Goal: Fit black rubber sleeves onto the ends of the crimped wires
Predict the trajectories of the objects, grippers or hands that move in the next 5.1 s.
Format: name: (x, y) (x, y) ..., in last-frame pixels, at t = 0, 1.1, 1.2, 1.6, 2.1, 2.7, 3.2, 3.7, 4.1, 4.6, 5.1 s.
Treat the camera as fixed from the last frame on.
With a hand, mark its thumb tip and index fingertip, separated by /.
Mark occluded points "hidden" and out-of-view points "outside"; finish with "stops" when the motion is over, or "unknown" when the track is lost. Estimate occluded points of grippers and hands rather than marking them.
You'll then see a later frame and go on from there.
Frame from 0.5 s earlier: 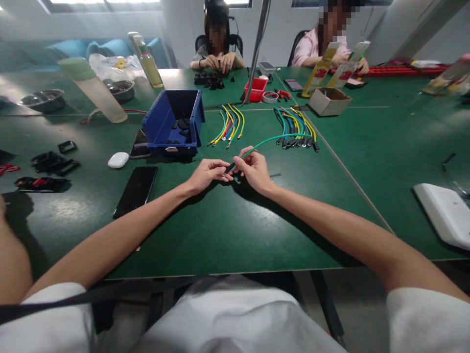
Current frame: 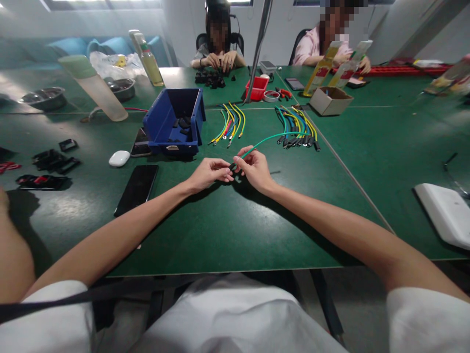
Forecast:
yellow-green crimped wire: (269, 137) (259, 114) (257, 113) (251, 108) (255, 107) (263, 96) (270, 97) (280, 99) (282, 109) (290, 106) (289, 113)
left hand: (233, 172)/(233, 170) (234, 173)/(226, 169) (235, 174)/(228, 171) (232, 167)/(229, 167) (187, 132)/(188, 131) (187, 136)/(181, 145) stops
right hand: (233, 157)/(238, 158) (230, 166)/(230, 144) (231, 167)/(230, 143) (235, 164)/(236, 139) (242, 158)/(242, 136) (255, 145)/(254, 124) (264, 141)/(263, 124) (278, 135)/(277, 128) (285, 136)/(286, 133) (290, 135)/(291, 131) (289, 137)/(292, 135)

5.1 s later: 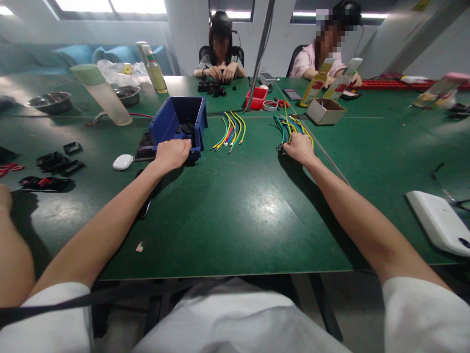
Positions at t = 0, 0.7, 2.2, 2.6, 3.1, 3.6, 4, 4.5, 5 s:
left hand: (190, 142)/(185, 149) (190, 142)/(185, 149) (191, 142)/(185, 149) (190, 141)/(187, 146) (187, 141)/(187, 144) (187, 140)/(186, 146) (188, 140)/(186, 146) (187, 140)/(185, 143) (184, 140)/(184, 139)
right hand: (288, 144)/(290, 142) (288, 145)/(287, 141) (285, 137)/(288, 138) (268, 140)/(270, 143) (247, 137)/(250, 139) (244, 136)/(250, 138) (242, 137)/(249, 139) (243, 142)/(247, 141) (239, 142)/(245, 144)

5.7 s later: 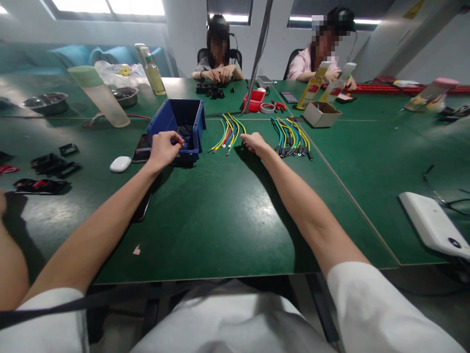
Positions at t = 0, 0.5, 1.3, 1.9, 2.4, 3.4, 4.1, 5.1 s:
yellow-green crimped wire: (244, 127) (244, 123) (245, 125) (243, 121) (241, 119) (235, 114) (242, 128) (254, 126)
right hand: (242, 138)/(245, 143) (241, 136)/(244, 139) (245, 138)/(246, 145) (244, 138)/(245, 143) (243, 138)/(242, 141) (240, 140)/(242, 143) (240, 157)/(245, 164) (242, 173)/(246, 174)

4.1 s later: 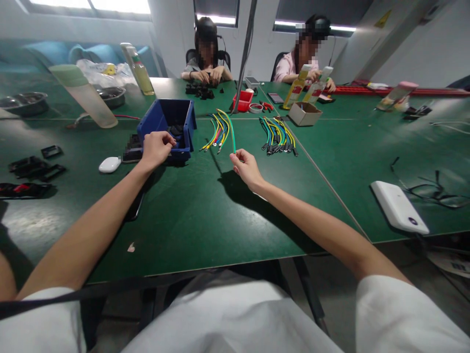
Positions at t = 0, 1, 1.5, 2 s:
yellow-green crimped wire: (231, 126) (242, 125) (247, 125) (247, 122)
black rubber sleeve: hidden (176, 140) (190, 155) (216, 181)
left hand: (170, 146)/(175, 145) (177, 142)/(174, 142) (187, 157)/(190, 158) (212, 187)/(216, 189)
right hand: (230, 154)/(236, 160) (233, 169)/(237, 170) stops

